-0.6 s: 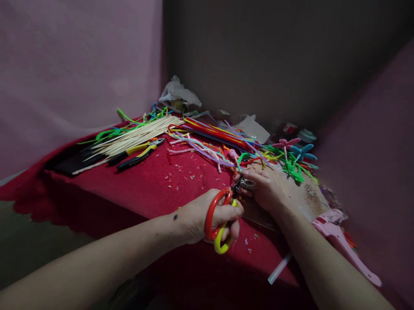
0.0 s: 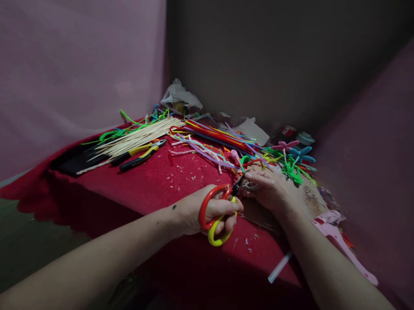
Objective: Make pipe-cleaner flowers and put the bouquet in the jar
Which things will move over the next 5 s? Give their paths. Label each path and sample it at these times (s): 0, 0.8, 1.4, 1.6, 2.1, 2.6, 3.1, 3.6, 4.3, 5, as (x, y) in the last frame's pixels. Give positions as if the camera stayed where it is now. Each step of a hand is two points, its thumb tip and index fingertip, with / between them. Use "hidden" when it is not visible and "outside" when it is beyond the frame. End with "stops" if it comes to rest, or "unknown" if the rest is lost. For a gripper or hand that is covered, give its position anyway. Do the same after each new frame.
red and yellow handled scissors: (223, 208) (222, 207) (225, 205) (224, 201) (214, 187) (214, 190) (209, 190) (196, 177) (191, 172) (191, 172)
small white tape spool: (250, 185) hidden hidden hidden hidden hidden hidden hidden (262, 176) (262, 175)
pink pipe-cleaner tulip with green leaf: (239, 160) (231, 154) (234, 154) (239, 161) stops
left hand: (242, 208)/(238, 223) (233, 215)/(233, 233) (234, 214)/(226, 228) (220, 209)/(219, 208) (198, 190)/(208, 182) (199, 190)/(206, 184) (194, 189)/(205, 184) (189, 183)/(192, 177) (244, 198)/(241, 201) (254, 172)/(261, 163)
right hand: (245, 176)/(250, 185) (239, 186)/(241, 192) (239, 184)/(239, 190) (239, 174)/(248, 190) (250, 169)/(248, 174) (242, 178)/(237, 180) (247, 174)/(241, 174) (245, 175)/(243, 173) (263, 160)/(254, 166) (260, 165)/(254, 163)

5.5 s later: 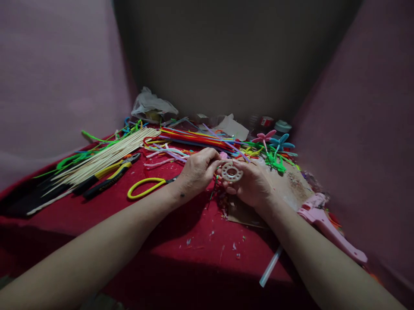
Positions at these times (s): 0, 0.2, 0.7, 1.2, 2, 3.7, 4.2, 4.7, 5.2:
red and yellow handled scissors: (154, 186) (154, 186) (154, 186) (154, 186) (154, 186) (147, 195) (180, 243) (198, 230) (197, 228)
small white tape spool: (232, 172) (232, 174) (231, 177) (236, 172) (236, 174) (233, 181) (237, 178) stops
left hand: (221, 162)/(220, 166) (212, 155)/(212, 159) (199, 145)/(199, 148) (192, 140)/(192, 143) (189, 141)/(190, 143) (139, 203)/(136, 200) (196, 263)/(204, 254) (212, 239)/(220, 240) (220, 232)/(204, 255)
right hand: (233, 163)/(225, 162) (231, 167)/(221, 162) (224, 173)/(221, 170) (237, 162)/(228, 164) (236, 163)/(230, 167) (228, 169)/(228, 175) (233, 170)/(231, 170) (231, 168)/(229, 165) (233, 168)/(226, 164)

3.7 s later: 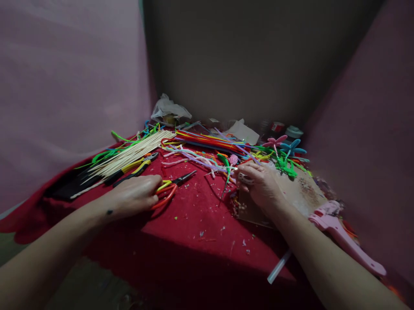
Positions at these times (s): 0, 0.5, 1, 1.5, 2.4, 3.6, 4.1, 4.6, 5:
red and yellow handled scissors: (168, 187) (204, 221) (218, 213) (218, 211) (181, 174) (163, 184) (172, 177) (160, 182) (150, 182)
small white tape spool: (245, 179) (248, 177) (249, 178) (249, 177) (251, 178) (255, 172) (252, 191) stops
left hand: (159, 195)/(157, 192) (212, 246)/(218, 241) (226, 229)/(232, 231) (233, 223)/(218, 242) (186, 179)/(177, 178) unknown
right hand: (240, 169)/(240, 174) (245, 169)/(244, 169) (244, 168)/(242, 164) (245, 167)/(239, 163) (249, 168)/(239, 166) (263, 165)/(250, 150) (248, 195)/(243, 178) (241, 176)/(237, 179) (227, 179)/(231, 181)

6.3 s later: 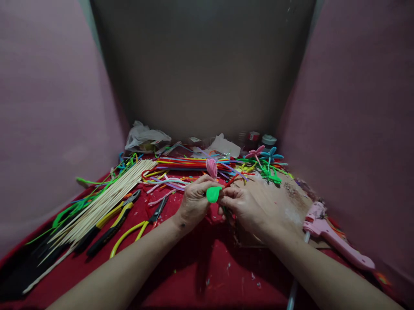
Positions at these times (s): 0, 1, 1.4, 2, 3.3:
pink pipe-cleaner tulip with green leaf: (213, 182) (229, 169) (227, 162) (228, 168) (201, 155)
left hand: (223, 191)/(222, 194) (237, 195)/(231, 203) (240, 187)/(234, 194) (235, 195)/(227, 202) (221, 177)/(222, 186)
right hand: (218, 196)/(219, 202) (228, 188)/(228, 192) (264, 167)/(263, 166) (269, 171)/(268, 169) unknown

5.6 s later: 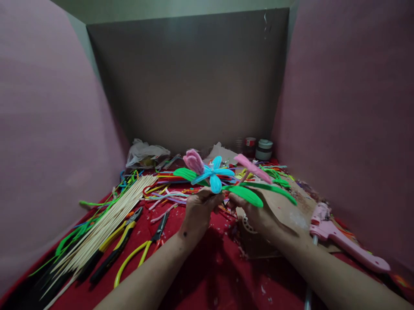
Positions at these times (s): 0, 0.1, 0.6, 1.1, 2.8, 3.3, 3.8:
pink pipe-cleaner tulip with green leaf: (194, 168) (190, 167) (200, 165) (207, 166) (202, 173) (197, 177) (209, 179)
pink five-petal pipe-cleaner flower: hidden (272, 164) (248, 179) (244, 177) (241, 181) (234, 196) (240, 184)
left hand: (224, 195)/(222, 204) (221, 192)/(218, 200) (220, 192)/(219, 197) (228, 196)/(225, 205) (228, 198)/(223, 210) (226, 194)/(225, 205) (232, 200)/(228, 209)

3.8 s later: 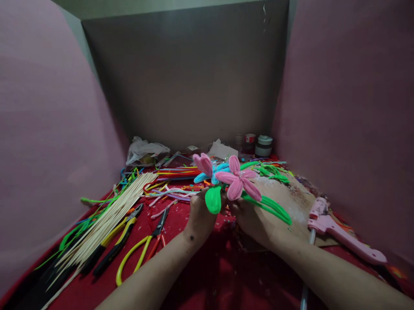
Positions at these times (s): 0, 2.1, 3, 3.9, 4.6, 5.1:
small white tape spool: hidden hidden (251, 216) (236, 194) (236, 204) (231, 204)
pink pipe-cleaner tulip with green leaf: (207, 175) (235, 158) (204, 155) (194, 157) (205, 160) (209, 161)
blue pipe-cleaner flower: (213, 173) (223, 158) (198, 160) (196, 161) (211, 162) (203, 165)
pink five-petal pipe-cleaner flower: (238, 180) (258, 171) (220, 155) (209, 153) (221, 156) (225, 158)
left hand: (229, 195)/(226, 204) (233, 197)/(234, 210) (216, 187)/(216, 192) (211, 184)/(214, 188) (222, 191)/(227, 194) (224, 192)/(226, 196)
right hand: (230, 200)/(226, 210) (230, 193)/(217, 190) (250, 224)/(235, 200) (243, 188)/(236, 184) (232, 200)/(229, 196) (239, 197)/(235, 195)

